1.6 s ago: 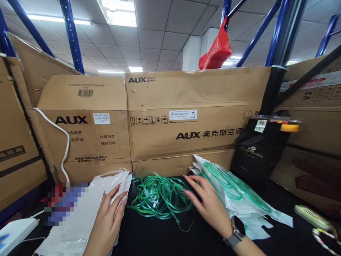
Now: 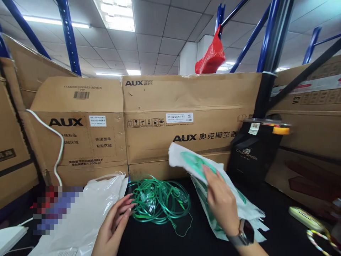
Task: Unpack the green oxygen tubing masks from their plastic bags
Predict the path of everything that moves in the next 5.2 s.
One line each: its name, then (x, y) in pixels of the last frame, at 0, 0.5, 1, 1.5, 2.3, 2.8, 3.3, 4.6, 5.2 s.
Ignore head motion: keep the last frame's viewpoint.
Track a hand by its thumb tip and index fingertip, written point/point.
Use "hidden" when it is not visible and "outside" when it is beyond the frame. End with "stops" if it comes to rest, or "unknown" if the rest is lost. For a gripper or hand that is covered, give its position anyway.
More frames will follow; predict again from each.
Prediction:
white plastic bag: (208, 174) (166, 205) (166, 207) (160, 202) (193, 174) (198, 169) (163, 205) (142, 197) (153, 201)
green oxygen mask with tubing: (205, 171) (166, 198) (163, 205) (158, 200) (146, 197) (151, 212) hidden hidden hidden
left hand: (127, 210)/(129, 195) (126, 205)/(130, 205) (138, 214)/(142, 217) (137, 214)/(135, 218) (128, 205)/(123, 211) (136, 213)/(135, 214) unknown
right hand: (211, 185)/(203, 168) (184, 221)/(169, 209) (178, 235)/(161, 228) (179, 219)/(163, 213) (207, 187)/(194, 175) (215, 185)/(205, 168) (190, 203)/(177, 187) (177, 214)/(174, 193) (176, 198)/(170, 201)

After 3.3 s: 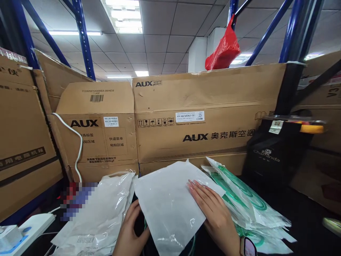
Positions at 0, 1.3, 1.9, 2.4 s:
white plastic bag: (175, 205) (153, 195) (164, 201) (89, 204)
right hand: (203, 205)/(189, 188) (190, 215)/(186, 194) (188, 199)/(181, 202) (186, 201)/(180, 200)

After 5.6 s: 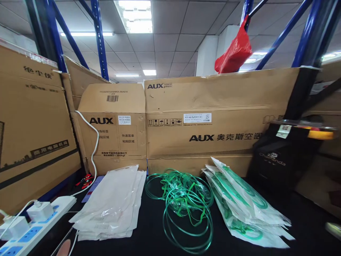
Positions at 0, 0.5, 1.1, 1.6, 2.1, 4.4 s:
white plastic bag: (246, 192) (246, 192) (246, 192) (243, 187) (184, 194) (179, 213)
green oxygen mask with tubing: (245, 188) (245, 188) (245, 188) (242, 184) (186, 187) (178, 216)

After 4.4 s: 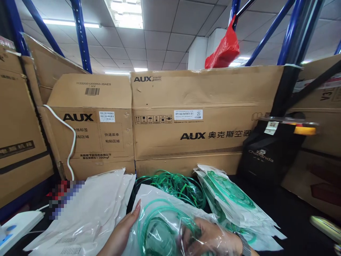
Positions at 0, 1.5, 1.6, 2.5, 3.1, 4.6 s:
white plastic bag: (168, 224) (93, 207) (92, 207) (96, 207) (85, 211) (85, 211)
green oxygen mask with tubing: (166, 229) (175, 209) (174, 210) (174, 215) (174, 215) hidden
white plastic bag: (234, 196) (234, 196) (234, 196) (234, 196) (234, 196) (169, 210)
green oxygen mask with tubing: (229, 190) (229, 190) (229, 190) (229, 190) (229, 190) (173, 208)
left hand: (139, 203)/(144, 202) (87, 190)/(71, 182) (103, 191)/(82, 188) (98, 196)/(89, 190) (119, 197)/(125, 188) (143, 219)/(145, 201)
right hand: (187, 251)/(187, 252) (188, 200)/(187, 208) (186, 204)/(186, 213) unknown

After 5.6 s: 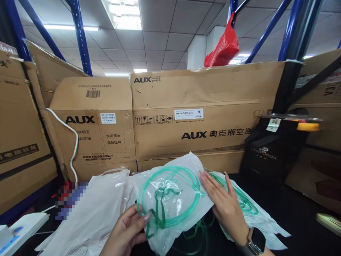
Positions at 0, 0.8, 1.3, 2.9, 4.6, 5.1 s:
white plastic bag: (172, 199) (199, 162) (150, 201) (177, 204) (99, 207) (104, 213)
green oxygen mask with tubing: (168, 197) (163, 207) hidden hidden (169, 203) (169, 203)
white plastic bag: (242, 203) (242, 203) (242, 203) (242, 203) (242, 203) (229, 194)
green oxygen mask with tubing: (237, 197) (237, 197) (237, 197) (237, 197) (237, 197) (225, 187)
left hand: (150, 213)/(150, 209) (165, 223)/outside (154, 224)/(159, 210) (151, 215)/(145, 231) (83, 193)/(78, 188) (126, 208)/(121, 195)
right hand: (216, 194)/(201, 178) (234, 181)/(228, 165) (181, 244)/(167, 233) (198, 195)/(192, 200) (219, 192)/(223, 184) (224, 191)/(218, 180)

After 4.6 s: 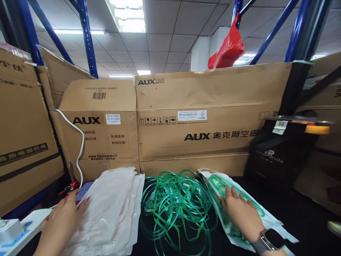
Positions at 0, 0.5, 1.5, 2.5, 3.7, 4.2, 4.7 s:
white plastic bag: (104, 205) (109, 211) (101, 209) (101, 209) (101, 209) hidden hidden
white plastic bag: (242, 203) (234, 197) (168, 210) (178, 191) (175, 184) (118, 195) (109, 209)
green oxygen mask with tubing: (236, 196) (229, 190) (173, 210) (137, 190) (177, 200) stops
left hand: (88, 191)/(84, 186) (130, 207)/(125, 195) (136, 201)/(143, 198) (116, 192)/(119, 182) (174, 192)/(172, 181) (107, 175)/(106, 172) (125, 189)/(118, 178)
right hand: (222, 195)/(227, 187) (228, 194)/(222, 182) (196, 250)/(182, 238) (204, 219)/(188, 205) (187, 234)/(182, 208) (206, 195)/(206, 186) (230, 192)/(221, 190)

